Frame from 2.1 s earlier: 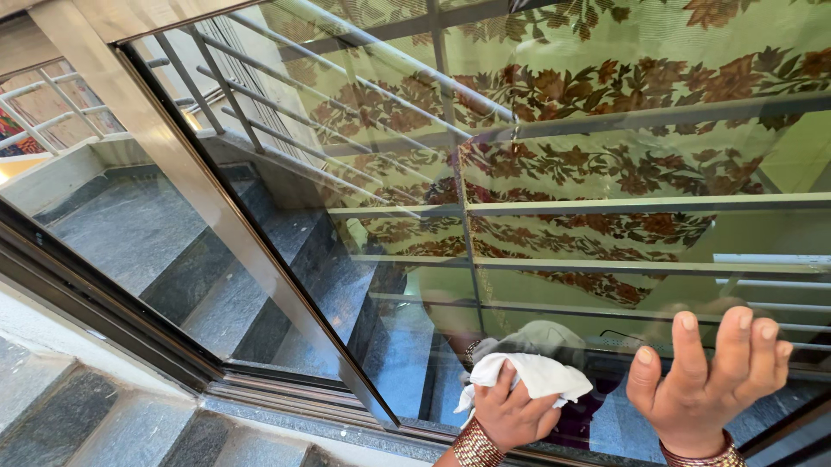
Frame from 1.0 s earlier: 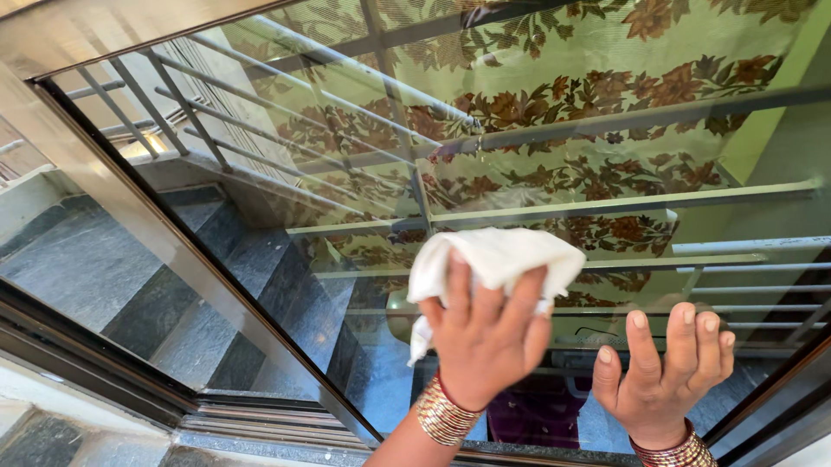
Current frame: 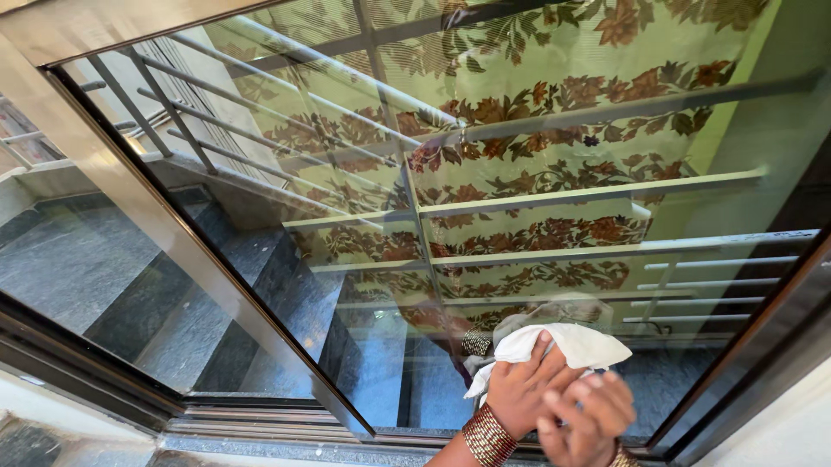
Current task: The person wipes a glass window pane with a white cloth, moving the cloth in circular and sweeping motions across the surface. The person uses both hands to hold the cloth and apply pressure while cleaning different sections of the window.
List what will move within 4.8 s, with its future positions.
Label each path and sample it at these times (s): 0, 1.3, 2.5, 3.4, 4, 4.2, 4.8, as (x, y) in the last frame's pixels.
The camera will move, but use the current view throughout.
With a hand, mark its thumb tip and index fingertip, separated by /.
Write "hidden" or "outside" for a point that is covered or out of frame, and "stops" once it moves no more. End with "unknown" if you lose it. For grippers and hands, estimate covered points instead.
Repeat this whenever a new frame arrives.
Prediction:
white cloth: (552, 350) (543, 362) (604, 319) (582, 324) (564, 347) (560, 348) (577, 280)
left hand: (571, 381)/(583, 355) (434, 365)/(375, 336) (493, 393)/(494, 388) (524, 349)/(537, 322) (443, 317)/(401, 284) (439, 324)/(400, 291) (435, 331)/(396, 295)
right hand: (542, 419)/(553, 395) (507, 374)/(530, 341) (574, 333)/(604, 297) (540, 340)/(543, 313) (533, 366)/(548, 332) (537, 364)/(545, 329) (549, 305)/(557, 255)

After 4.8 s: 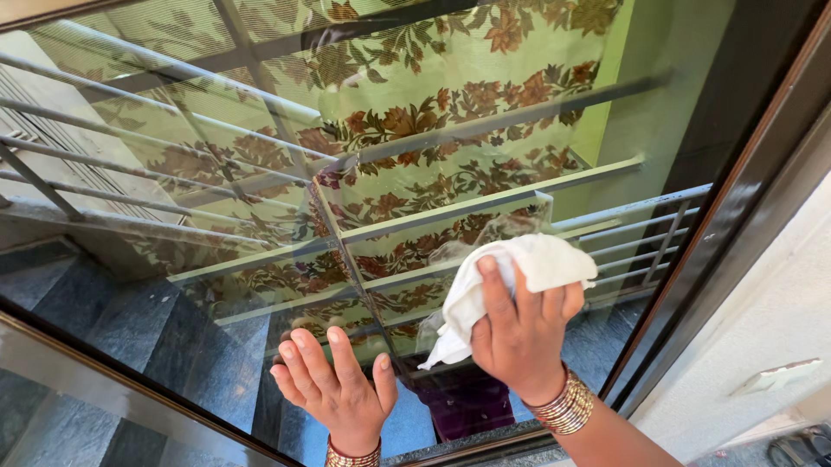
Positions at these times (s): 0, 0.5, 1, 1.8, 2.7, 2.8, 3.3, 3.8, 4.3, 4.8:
white cloth: (509, 280) (552, 327) (541, 361) (538, 315) (555, 334) (564, 319) (593, 297) (572, 360) (569, 384) (611, 329)
right hand: (487, 308)/(488, 259) (534, 345)/(548, 303) (519, 381)/(534, 345) (511, 340)/(526, 296) (528, 351)/(554, 309) (535, 337)/(568, 292) (564, 315)/(600, 268) (548, 374)/(572, 342) (547, 397)/(560, 368) (585, 344)/(618, 309)

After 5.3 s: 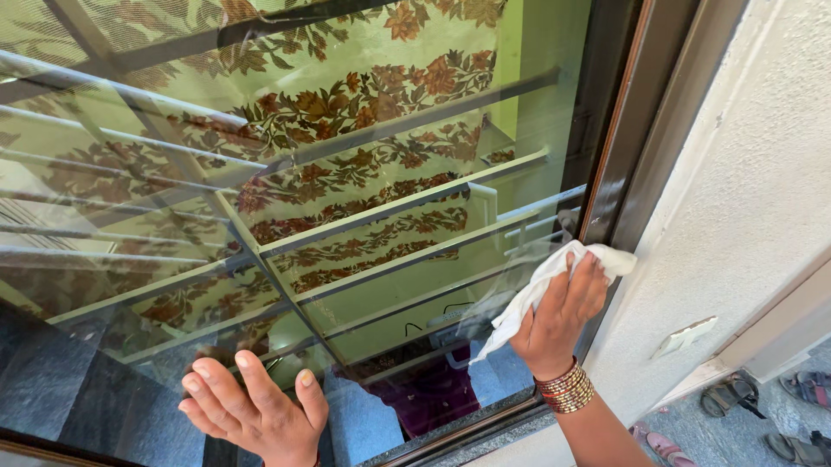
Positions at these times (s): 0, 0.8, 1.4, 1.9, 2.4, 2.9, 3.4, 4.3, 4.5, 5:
white cloth: (552, 283) (549, 314) (588, 182) (579, 221) (558, 286) (579, 233) (619, 95) outside (627, 21) (604, 133)
right hand: (530, 300)/(567, 261) (534, 327)/(566, 292) (551, 214)/(602, 146) (548, 246)/(592, 192) (537, 304)/(574, 264) (545, 256)/(592, 201) (570, 143)/(640, 44) (596, 14)/outside (587, 73)/outside (567, 169)/(631, 77)

